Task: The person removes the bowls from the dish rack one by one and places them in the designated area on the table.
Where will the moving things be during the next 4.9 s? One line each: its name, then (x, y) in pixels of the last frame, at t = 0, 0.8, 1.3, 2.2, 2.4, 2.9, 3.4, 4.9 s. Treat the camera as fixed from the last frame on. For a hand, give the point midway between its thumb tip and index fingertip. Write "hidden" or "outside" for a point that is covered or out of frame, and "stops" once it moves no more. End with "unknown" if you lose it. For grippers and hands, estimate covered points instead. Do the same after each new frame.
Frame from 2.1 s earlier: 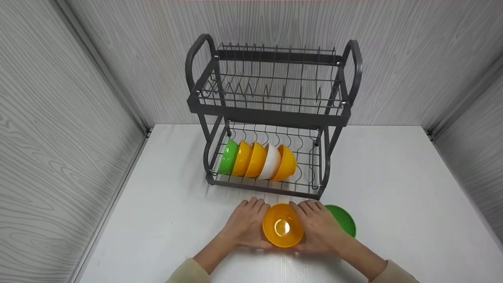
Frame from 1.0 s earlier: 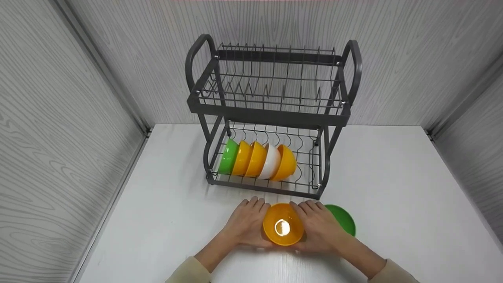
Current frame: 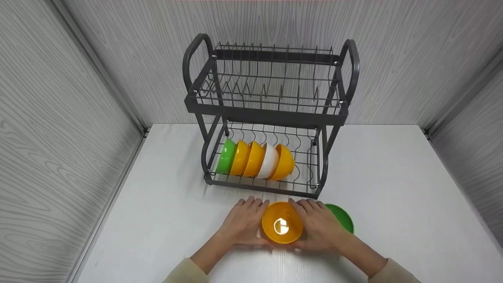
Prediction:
left hand: (268, 217) (254, 201) (249, 192) (248, 184) stops
right hand: (285, 218) (287, 216) (287, 207) (287, 183) (285, 179) (283, 171) (282, 164) (274, 159)

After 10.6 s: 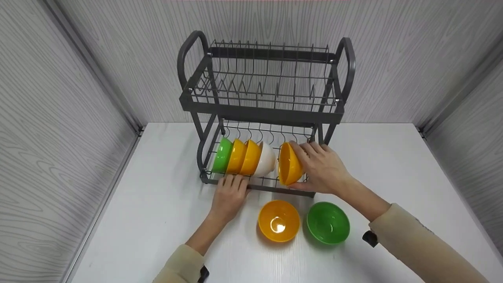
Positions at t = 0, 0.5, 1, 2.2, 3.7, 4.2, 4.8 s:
orange bowl: (290, 164) (293, 164) (293, 167) (290, 180) (284, 194) stops
left hand: (244, 181) (243, 180) (244, 180) (247, 184) (267, 200) stops
right hand: (286, 161) (289, 162) (291, 165) (288, 178) (284, 191) (281, 193) (282, 195)

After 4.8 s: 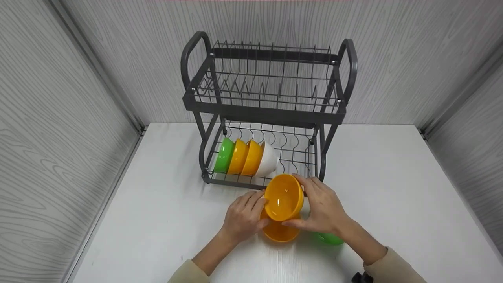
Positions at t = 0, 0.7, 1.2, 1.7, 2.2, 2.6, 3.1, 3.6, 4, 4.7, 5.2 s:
orange bowl: (284, 197) (284, 200) (283, 203) (282, 208) (282, 212) (282, 215) (281, 218) stops
left hand: (266, 202) (266, 205) (265, 209) (263, 213) (261, 215) (262, 219) (261, 221) (260, 222) (261, 223) (262, 222) (260, 218)
right hand: (283, 195) (285, 196) (286, 200) (286, 205) (286, 209) stops

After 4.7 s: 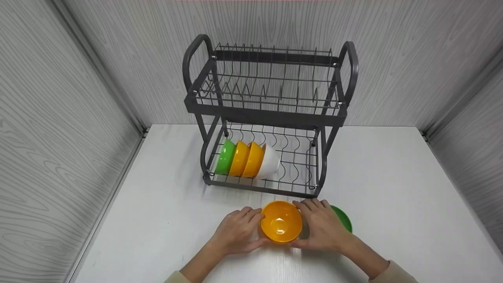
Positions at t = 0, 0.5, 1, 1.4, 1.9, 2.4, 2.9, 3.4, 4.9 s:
left hand: (263, 224) (261, 220) (254, 205) (247, 193) (240, 186) (232, 182) stops
right hand: (285, 217) (286, 215) (285, 209) (284, 202) (281, 191) (277, 180) (271, 170) (270, 165) (262, 157)

